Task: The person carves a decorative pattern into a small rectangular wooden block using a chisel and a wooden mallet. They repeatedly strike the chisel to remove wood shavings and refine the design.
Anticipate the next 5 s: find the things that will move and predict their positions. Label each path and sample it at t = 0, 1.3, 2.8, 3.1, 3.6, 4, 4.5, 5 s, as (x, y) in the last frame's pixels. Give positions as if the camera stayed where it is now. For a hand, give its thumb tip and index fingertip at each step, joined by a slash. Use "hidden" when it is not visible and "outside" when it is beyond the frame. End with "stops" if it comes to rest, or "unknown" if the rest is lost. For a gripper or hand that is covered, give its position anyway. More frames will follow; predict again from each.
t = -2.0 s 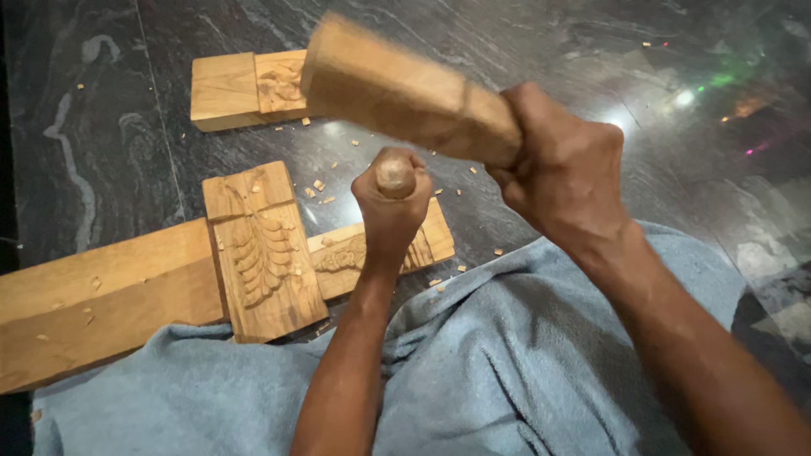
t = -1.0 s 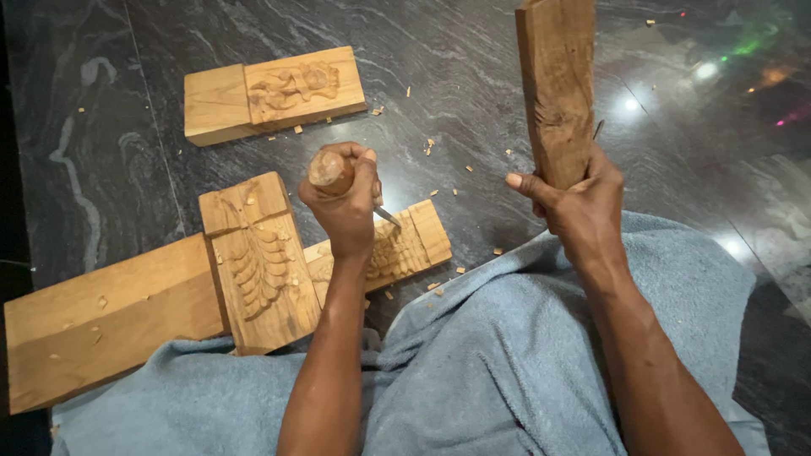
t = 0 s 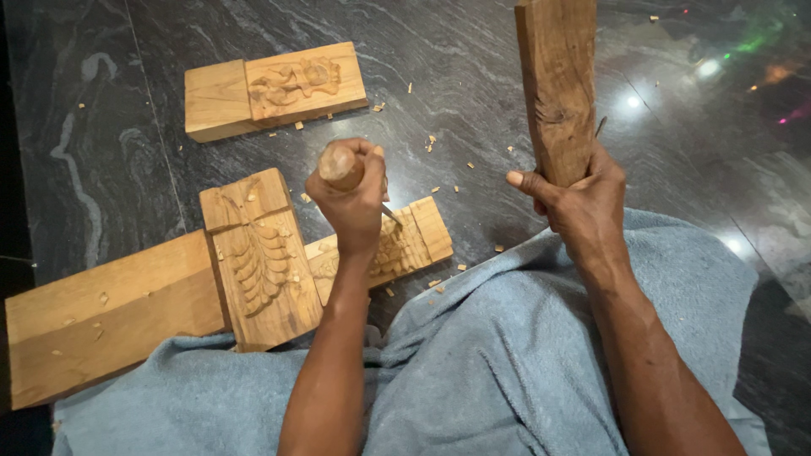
wooden-handled carving chisel: (348, 176) (366, 171) (358, 176) (354, 177) (335, 172) (362, 176) (387, 170) (368, 176)
wooden block mallet: (560, 99) (374, 101) (397, 29) (355, 69) (571, 46) (727, 39) (422, 59) (585, 37)
left hand: (377, 148)/(376, 151) (391, 151)/(392, 151) (383, 161)/(384, 160) (384, 163)/(384, 162) (368, 153)/(363, 152) (391, 160)/(390, 160) (411, 161)/(408, 160) (396, 157)/(394, 160)
right hand: (510, 174)/(544, 158) (457, 103)/(464, 83) (427, 83)/(474, 49) (438, 102)/(451, 73) (505, 115)/(568, 76) (589, 50)/(639, 50) (484, 134)/(506, 91) (550, 101)/(612, 54)

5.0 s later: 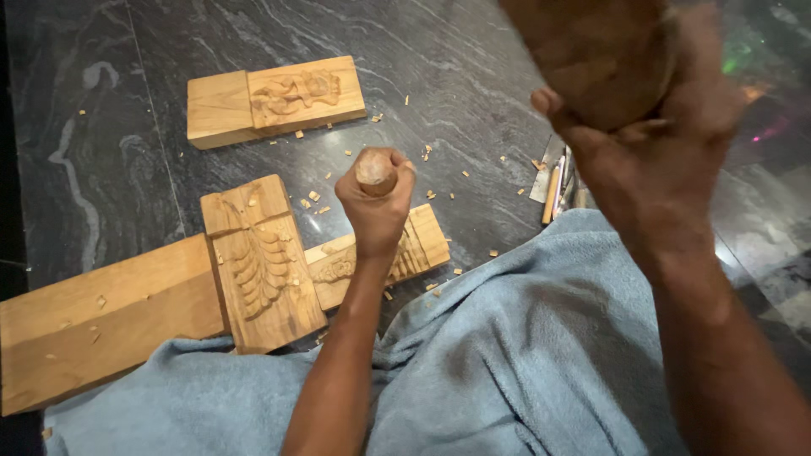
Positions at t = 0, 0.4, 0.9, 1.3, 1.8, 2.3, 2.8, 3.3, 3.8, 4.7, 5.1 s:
wooden-handled carving chisel: (378, 180) (392, 179) (396, 187) (394, 179) (400, 184) (386, 186) (408, 194) (404, 203) (384, 191) (419, 211) (395, 203)
wooden block mallet: (593, 51) (445, 118) (431, 143) (556, 69) (472, 78) (599, 85) (455, 115) (434, 149) (564, 84) (440, 171) (659, 105)
left hand: (405, 162)/(403, 165) (420, 163)/(415, 168) (424, 167)/(418, 168) (420, 167)/(416, 172) (428, 177)/(424, 178) (415, 173)/(411, 175) (437, 183)/(430, 185) (435, 188)/(430, 186) (417, 179)/(413, 179) (446, 193)/(439, 193) (423, 186)/(423, 188)
right hand: (558, 109)/(619, 66) (510, 162)/(520, 126) (503, 162)/(514, 141) (547, 133)/(602, 105) (519, 142)/(556, 116) (570, 159)/(646, 126) (526, 172)/(549, 152) (510, 180)/(523, 157) (568, 155)/(627, 137) (518, 189)/(532, 171) (612, 165)/(660, 150)

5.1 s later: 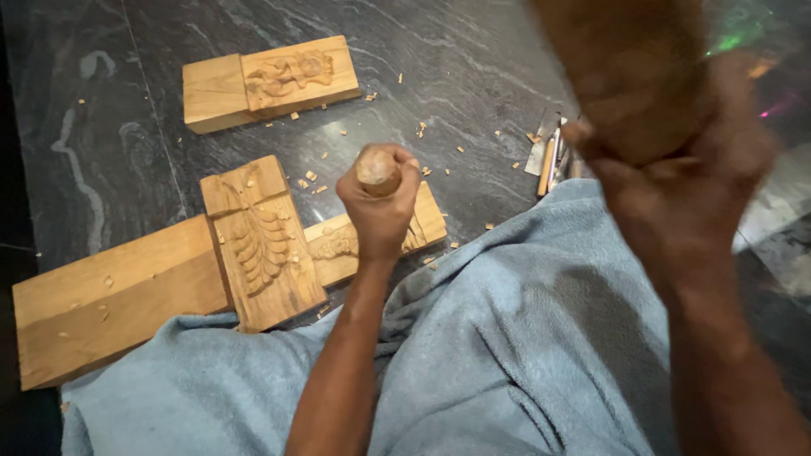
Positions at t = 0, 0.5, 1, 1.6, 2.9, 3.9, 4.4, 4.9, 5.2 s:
wooden-handled carving chisel: (380, 179) (403, 183) (402, 183) (396, 182) (390, 204) (388, 226) (359, 200) (379, 189) (397, 188)
wooden block mallet: (623, 66) (450, 95) (443, 125) (714, 85) (409, 64) (406, 193) (522, 91) (704, 85) (628, 81)
left hand: (407, 161)/(406, 162) (431, 171)/(424, 169) (430, 172)/(424, 166) (424, 171)/(420, 173) (418, 193)/(418, 191) (423, 201)/(392, 196) (393, 179)/(388, 172) (410, 171)/(409, 172) (427, 171)/(424, 171)
right hand: (582, 128)/(626, 110) (511, 144)/(528, 135) (510, 147)/(523, 135) (608, 154)/(682, 113) (509, 119)/(530, 99) (493, 162)/(485, 156) (545, 154)/(586, 138) (608, 140)/(647, 115) (575, 147)/(644, 98)

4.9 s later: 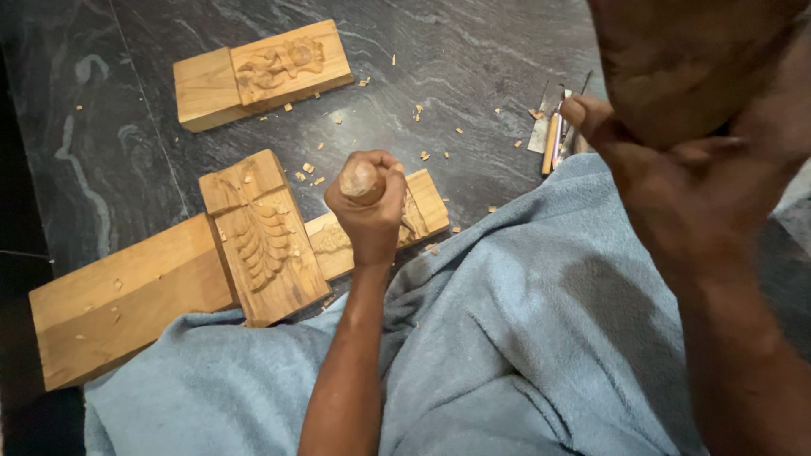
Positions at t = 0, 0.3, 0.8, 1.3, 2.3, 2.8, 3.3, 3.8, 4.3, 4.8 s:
wooden-handled carving chisel: (366, 187) (383, 186) (383, 185) (375, 207) (374, 178) (389, 184) (395, 187) (311, 136) (328, 144) (329, 146)
wooden block mallet: (691, 57) (606, 59) (433, 56) (385, 166) (567, 47) (426, 130) (425, 124) (573, 34) (596, 33) (589, 37)
left hand: (396, 167)/(395, 168) (413, 166)/(410, 167) (412, 174)/(400, 169) (410, 180)/(393, 177) (402, 158)/(401, 160) (416, 162)/(411, 163) (421, 168)/(414, 175) (337, 106)/(331, 109) (355, 112)/(351, 116) (354, 115)/(349, 119)
right hand: (591, 123)/(630, 94) (556, 134)/(623, 77) (492, 107)/(502, 92) (483, 144)/(481, 137) (573, 104)/(633, 71) (507, 142)/(513, 113) (494, 141)/(505, 125) (515, 112)/(542, 112) (532, 103)/(552, 107) (529, 110)/(550, 108)

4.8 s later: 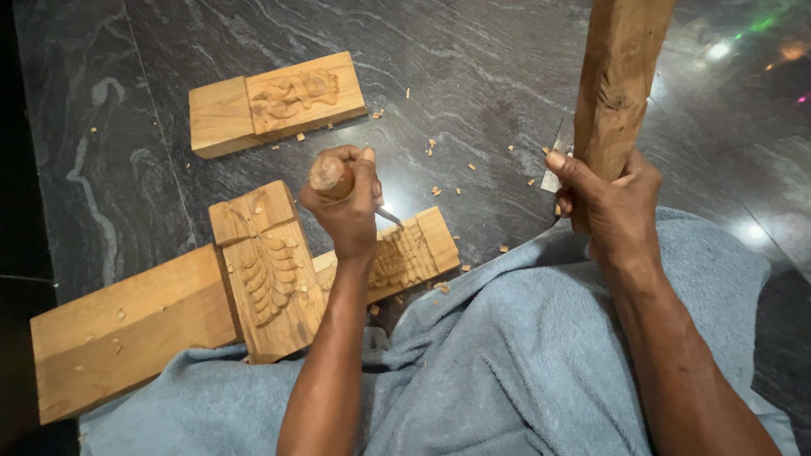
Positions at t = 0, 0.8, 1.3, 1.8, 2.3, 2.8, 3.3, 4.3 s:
wooden-handled carving chisel: (341, 184) (350, 179) (348, 176) (349, 175) (355, 179) (360, 174) (359, 179) (338, 184)
wooden block mallet: (617, 86) (578, 1) (429, 0) (377, 23) (354, 118) (340, 56) (379, 26) (580, 93)
left hand: (368, 153)/(363, 157) (377, 158)/(375, 157) (375, 161)/(375, 159) (377, 160)/(374, 156) (380, 161)/(379, 157) (384, 158)/(383, 159) (384, 162)/(384, 162) (370, 160)/(363, 160)
right hand: (552, 157)/(572, 153) (474, 19)/(530, 20) (391, 30)/outside (409, 41)/(407, 39) (426, 91)/(415, 75) (435, 89)/(426, 43) (431, 85)/(443, 40) (529, 166)/(581, 124)

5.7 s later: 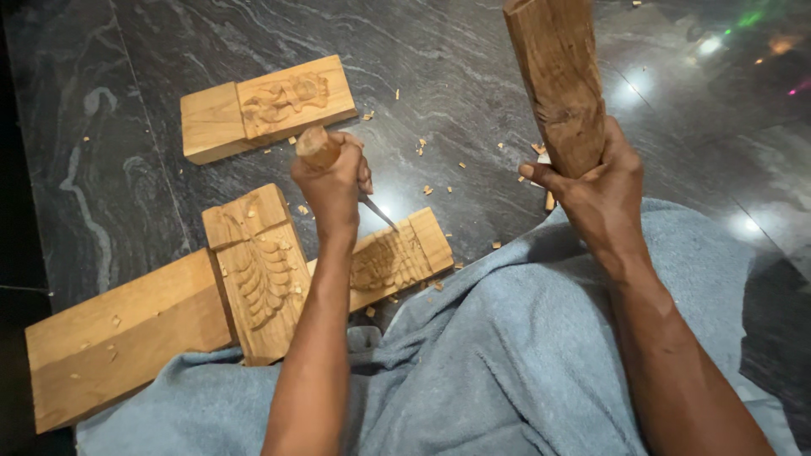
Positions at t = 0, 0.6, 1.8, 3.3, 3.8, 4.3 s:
wooden-handled carving chisel: (335, 166) (356, 175) (361, 176) (358, 179) (363, 171) (378, 185)
wooden block mallet: (561, 86) hidden (363, 51) (528, 38) (547, 35) (541, 45)
left hand: (354, 140)/(357, 144) (382, 160)/(382, 159) (384, 163)/(385, 164) (385, 163)/(382, 164) (388, 159)/(388, 161) (404, 175)/(401, 177)
right hand: (523, 169)/(570, 116) (518, 27)/(554, 15) (435, 100)/(444, 56) (486, 74)/(525, 59) (515, 68)/(549, 46) (509, 101)/(564, 37)

